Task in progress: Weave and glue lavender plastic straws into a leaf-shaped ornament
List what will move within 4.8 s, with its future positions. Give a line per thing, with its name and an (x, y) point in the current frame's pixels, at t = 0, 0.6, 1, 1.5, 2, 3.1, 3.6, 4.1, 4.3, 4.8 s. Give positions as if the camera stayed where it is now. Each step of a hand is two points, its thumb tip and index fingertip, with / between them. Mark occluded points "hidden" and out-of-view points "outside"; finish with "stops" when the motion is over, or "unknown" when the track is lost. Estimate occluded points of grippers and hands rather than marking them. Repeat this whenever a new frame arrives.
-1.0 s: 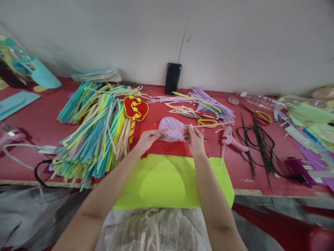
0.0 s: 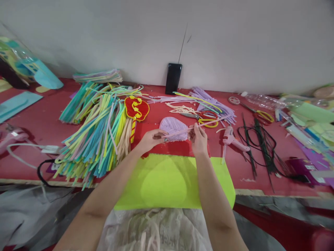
lavender woven leaf ornament: (174, 129) (174, 129) (174, 129) (176, 129) (175, 127) (166, 109) (167, 109) (173, 120) (173, 126) (168, 127)
long pink pipe cleaner: (190, 129) (189, 129) (204, 127) (200, 129) (207, 130) (174, 147) (184, 141) (219, 140) (218, 140) (208, 136)
left hand: (167, 140)/(167, 135) (163, 135)/(165, 136) (153, 124)/(155, 124) (163, 126)/(162, 122) (166, 127)/(164, 123) (155, 116)/(152, 114) (156, 116)/(153, 114) (162, 123)/(160, 119) (164, 128)/(162, 124) (161, 129)/(157, 124)
right hand: (196, 124)/(191, 128) (192, 124)/(188, 128) (207, 124)/(202, 125) (201, 126)/(197, 126) (209, 124)/(203, 126) (165, 136)/(166, 139) (176, 132)/(177, 136) (214, 124)/(202, 122) (214, 125)/(205, 121) (204, 123)/(201, 120)

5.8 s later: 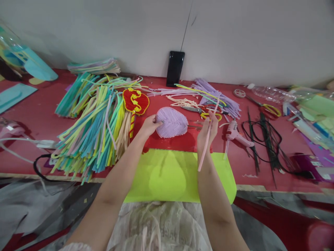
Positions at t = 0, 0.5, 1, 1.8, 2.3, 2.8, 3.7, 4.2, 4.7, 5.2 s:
long pink pipe cleaner: (209, 132) (208, 135) (194, 124) (183, 126) (183, 126) (184, 127) (188, 126) (203, 128) (202, 128) (199, 128)
left hand: (162, 124)/(162, 120) (159, 122)/(159, 116) (158, 115)/(162, 110) unknown
right hand: (209, 118)/(211, 110) (208, 119)/(207, 112) (192, 122)/(190, 113) (173, 122)/(169, 123) (172, 126)/(167, 124) (175, 124)/(169, 122) (178, 123)/(173, 121) (189, 123)/(189, 124) (190, 120)/(188, 121) (186, 120)/(183, 118)

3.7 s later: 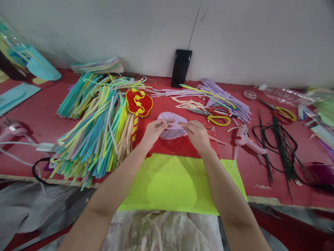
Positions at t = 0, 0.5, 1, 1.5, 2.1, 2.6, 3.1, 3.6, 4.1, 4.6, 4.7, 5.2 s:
long pink pipe cleaner: (195, 130) (211, 132) (209, 132) (207, 133) (201, 130) (201, 134) (201, 137) (198, 136) (198, 135) (198, 133) stops
left hand: (169, 121)/(172, 122) (157, 123)/(158, 117) (157, 123)/(159, 115) (161, 124)/(165, 120) (175, 134)/(181, 131) (193, 122)/(199, 124) (169, 129)/(171, 129) (171, 143)/(173, 137) (170, 139)/(172, 137) (170, 138)/(175, 137) stops
right hand: (184, 127)/(179, 125) (195, 126)/(195, 127) (196, 123)/(195, 124) (193, 123)/(189, 121) (191, 130)/(186, 130) unknown

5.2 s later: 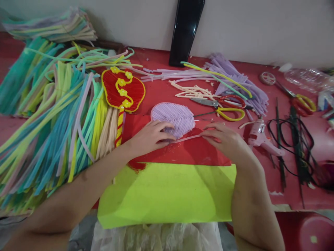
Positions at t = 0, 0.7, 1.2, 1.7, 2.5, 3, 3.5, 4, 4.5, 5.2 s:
lavender woven leaf ornament: (173, 120) (173, 120) (172, 120) (173, 120) (173, 121) (173, 121) (174, 122) (174, 121) (174, 122) (181, 125)
long pink pipe cleaner: (209, 133) (210, 116) (204, 117) (203, 119) (202, 123) stops
pink hot glue gun: (259, 137) (259, 137) (259, 137) (259, 137) (259, 137) (261, 134) (233, 149) (192, 171) (195, 173) (200, 177)
left hand: (168, 142)/(175, 141) (169, 142)/(175, 141) (169, 142)/(175, 140) (165, 143)/(169, 141) (167, 142)/(168, 141) (166, 143)/(169, 140) (166, 142)/(168, 139) (165, 141)/(169, 137) (162, 140)/(170, 137) (170, 143)/(176, 140)
right hand: (207, 136)/(201, 136) (204, 130)/(195, 129) (191, 135)/(185, 133) (180, 142)/(176, 143) (254, 136)/(251, 127) (256, 142)/(268, 136) unknown

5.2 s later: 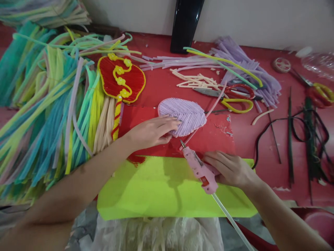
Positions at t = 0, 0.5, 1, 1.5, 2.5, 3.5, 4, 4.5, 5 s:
long pink pipe cleaner: (207, 116) (209, 114) (217, 115) stops
pink hot glue gun: (201, 171) (199, 165) (214, 169) (198, 168) (196, 166) (197, 165) (199, 166) (201, 166) (203, 165)
right hand: (207, 168)/(202, 160) (204, 162)/(199, 155) (220, 166)/(214, 160) (205, 171)/(202, 159) (203, 168)/(207, 162) (204, 164)/(210, 163) (206, 167)/(211, 164) (209, 164)/(212, 162) (211, 164)/(214, 163)

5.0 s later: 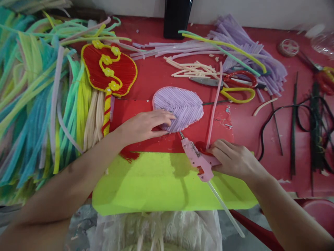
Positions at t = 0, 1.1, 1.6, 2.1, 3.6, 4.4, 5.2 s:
long pink pipe cleaner: (214, 105) (214, 105) (214, 105) (214, 105) (214, 105) (214, 105) (221, 136)
pink hot glue gun: (199, 160) (203, 158) (205, 157) (206, 155) (218, 151) (262, 118) (262, 118)
right hand: (207, 158)/(211, 157) (213, 155)/(216, 158) (218, 153)/(219, 157) (216, 153)/(219, 156) (232, 149)/(227, 148) (247, 133)/(231, 131) (199, 143)/(195, 143)

